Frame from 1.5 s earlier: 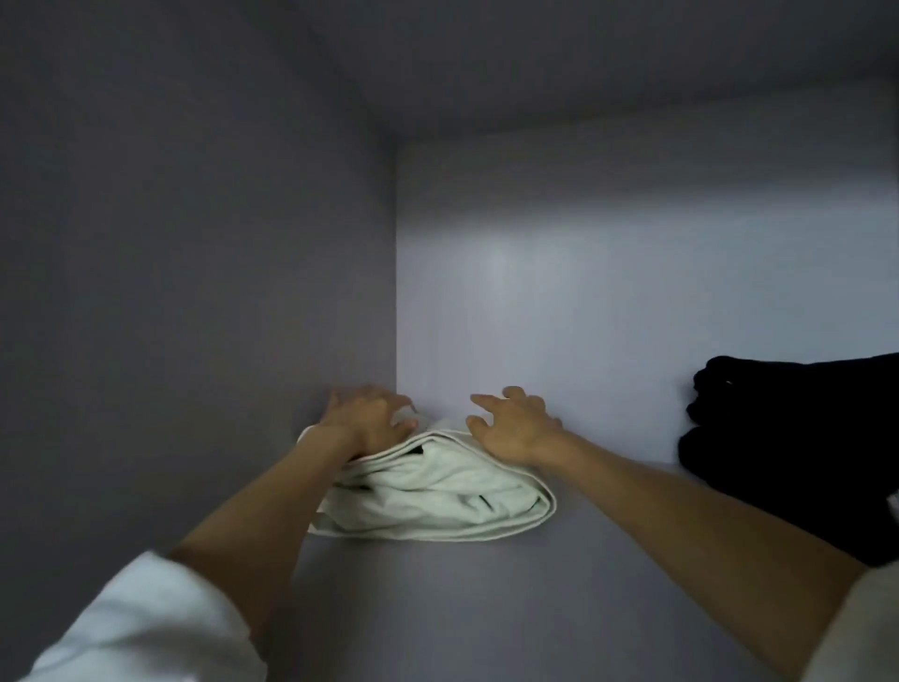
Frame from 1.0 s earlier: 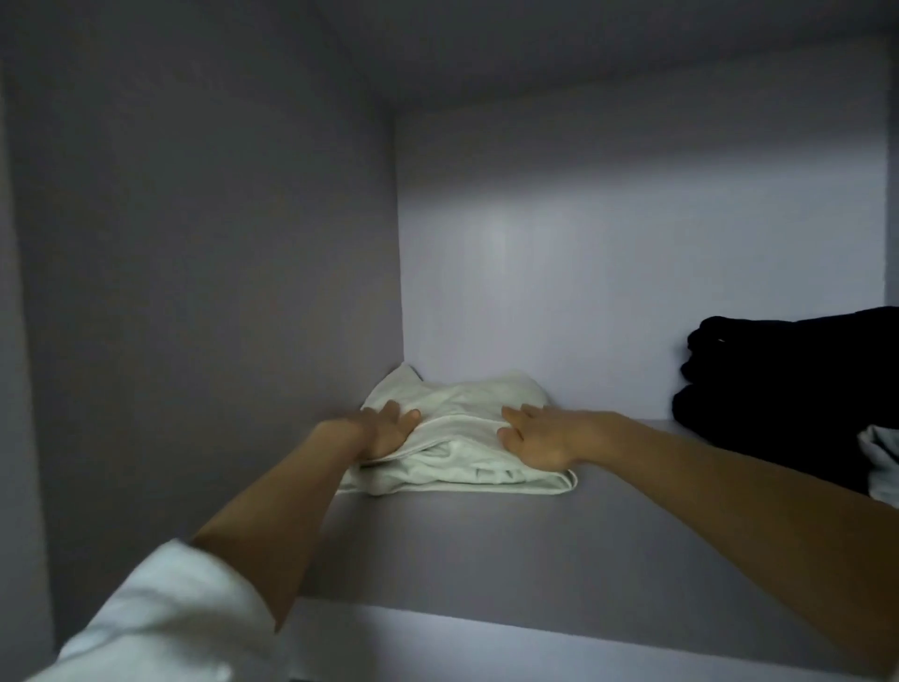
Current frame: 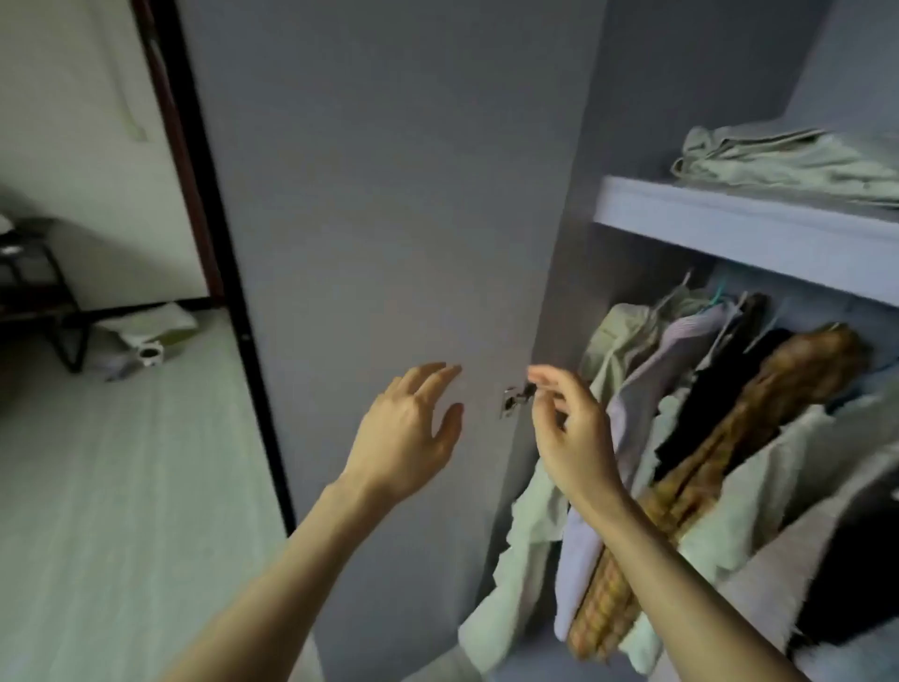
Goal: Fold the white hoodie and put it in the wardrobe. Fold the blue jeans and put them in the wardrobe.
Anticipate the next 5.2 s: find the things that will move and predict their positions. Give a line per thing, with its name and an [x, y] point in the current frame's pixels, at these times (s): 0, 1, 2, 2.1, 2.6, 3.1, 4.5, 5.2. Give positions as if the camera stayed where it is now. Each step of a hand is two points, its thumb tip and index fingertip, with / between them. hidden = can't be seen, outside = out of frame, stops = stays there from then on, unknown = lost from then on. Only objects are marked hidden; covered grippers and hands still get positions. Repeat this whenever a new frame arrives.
left hand: [457, 404]/[457, 361] outside unknown
right hand: [540, 392]/[525, 370] outside outside outside unknown

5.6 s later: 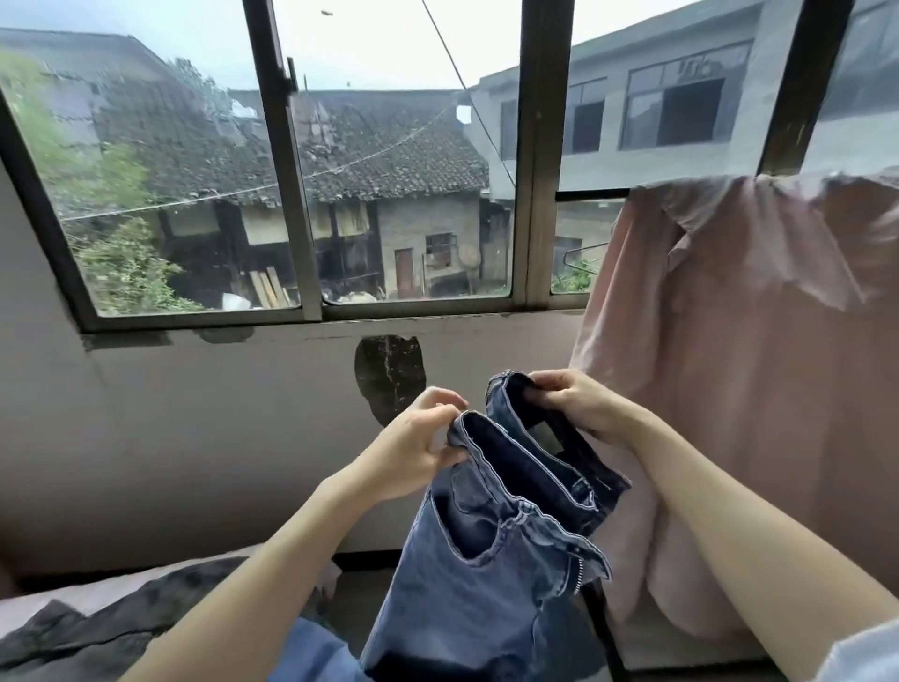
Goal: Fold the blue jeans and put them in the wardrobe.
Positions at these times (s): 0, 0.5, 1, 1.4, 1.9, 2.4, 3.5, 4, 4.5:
blue jeans: [485, 570] [483, 540] [523, 525] [566, 531] [579, 530] [476, 526] [415, 523] [418, 516] [285, 527]
left hand: [466, 452]/[469, 436] [490, 413]/[479, 396] [524, 399]/[504, 358] [527, 395]/[522, 352] [551, 376]/[526, 318] [458, 383]/[446, 341] [372, 359]/[362, 343] [383, 376]/[377, 362] [47, 308]/[37, 319]
right hand: [520, 396]/[505, 393] [508, 398]/[504, 371] [561, 372]/[550, 358] [548, 356]/[538, 349] [589, 367]/[669, 320] [500, 392]/[517, 312] [417, 348]/[404, 325] [422, 383]/[474, 341] [200, 324]/[199, 280]

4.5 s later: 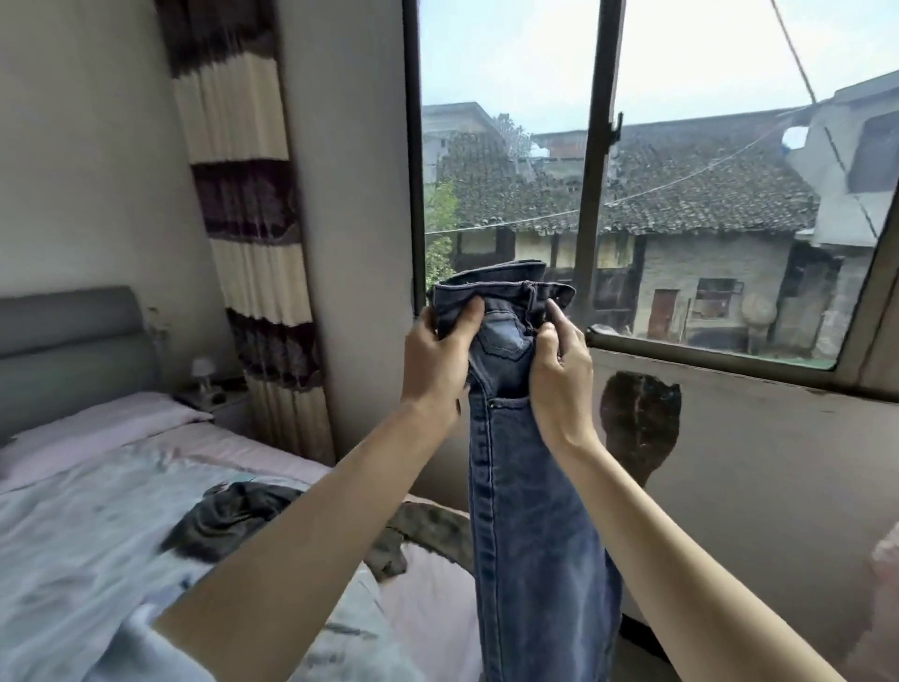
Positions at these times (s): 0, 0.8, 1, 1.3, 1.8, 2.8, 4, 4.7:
blue jeans: [537, 499] outside outside outside outside outside outside outside
left hand: [482, 300]/[474, 305] outside outside outside outside outside outside outside
right hand: [546, 326]/[548, 296] outside outside outside outside [38, 661]/[81, 653] outside outside

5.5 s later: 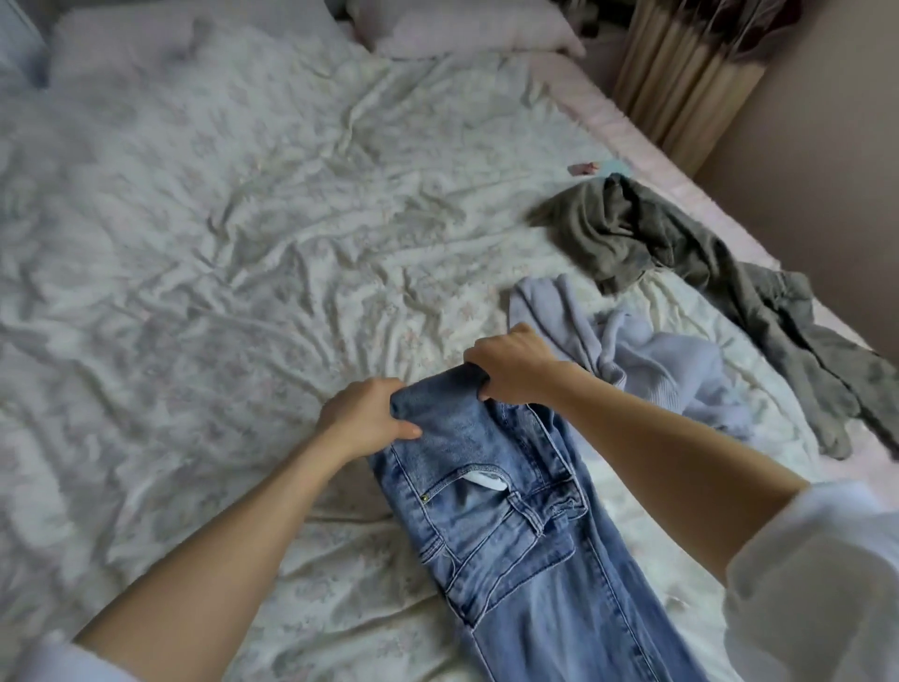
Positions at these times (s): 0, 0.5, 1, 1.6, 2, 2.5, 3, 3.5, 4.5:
blue jeans: [520, 534] [499, 493] [589, 680] [577, 670] [561, 653] [565, 638] [581, 655] [542, 543] [545, 587]
left hand: [422, 429]/[402, 414] [378, 327]/[355, 307] [492, 610]/[487, 577] [522, 677]/[530, 659] [520, 637]/[486, 591] [472, 534]/[445, 495] [507, 566]/[486, 506] [459, 407]/[431, 381] [524, 588]/[514, 541]
right hand: [474, 383]/[471, 366] [460, 292]/[453, 267] [610, 540]/[587, 507] [611, 654]/[601, 627] [565, 589]/[558, 535] [537, 515]/[499, 458] [556, 532]/[553, 501] [523, 376]/[513, 341] [563, 566]/[550, 524]

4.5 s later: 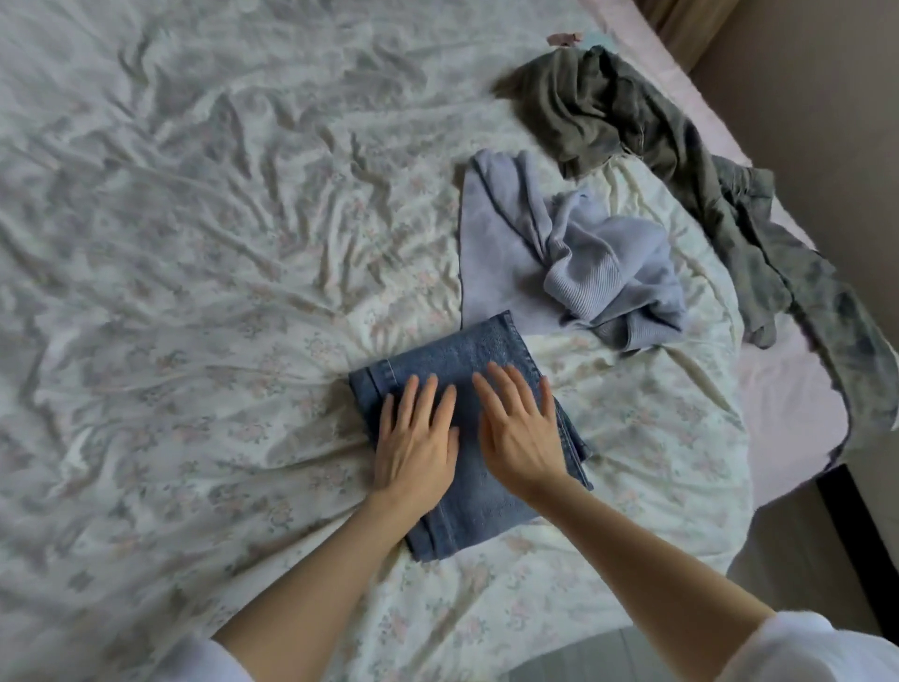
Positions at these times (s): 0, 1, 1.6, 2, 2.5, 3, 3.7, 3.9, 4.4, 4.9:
blue jeans: [468, 436] [464, 438] [458, 432] [367, 337] hidden hidden hidden hidden hidden hidden
left hand: [448, 436]/[443, 397] [434, 423]/[369, 404] [427, 431]/[378, 408] [295, 363]/[215, 317] unknown
right hand: [484, 415]/[478, 382] [481, 407]/[513, 356] [487, 408]/[500, 364] [411, 309]/[421, 241] unknown

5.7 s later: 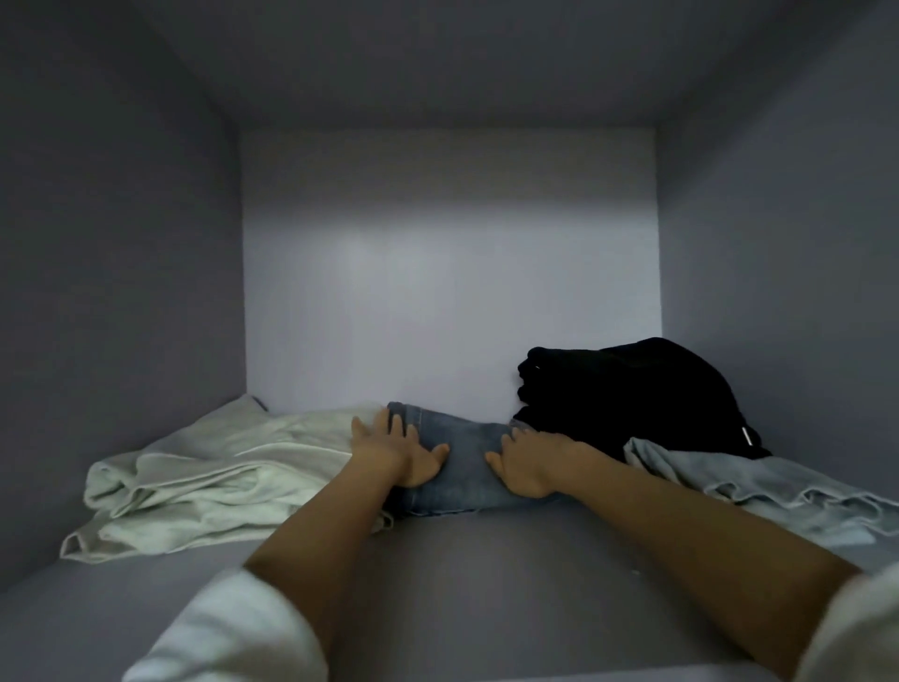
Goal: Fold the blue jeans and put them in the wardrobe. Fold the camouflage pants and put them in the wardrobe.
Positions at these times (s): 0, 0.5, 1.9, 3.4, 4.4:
blue jeans: [461, 461] [437, 479] hidden hidden hidden
left hand: [443, 445]/[409, 417] [373, 406]/[361, 366] unknown
right hand: [493, 453]/[496, 430] [463, 390]/[452, 372] unknown

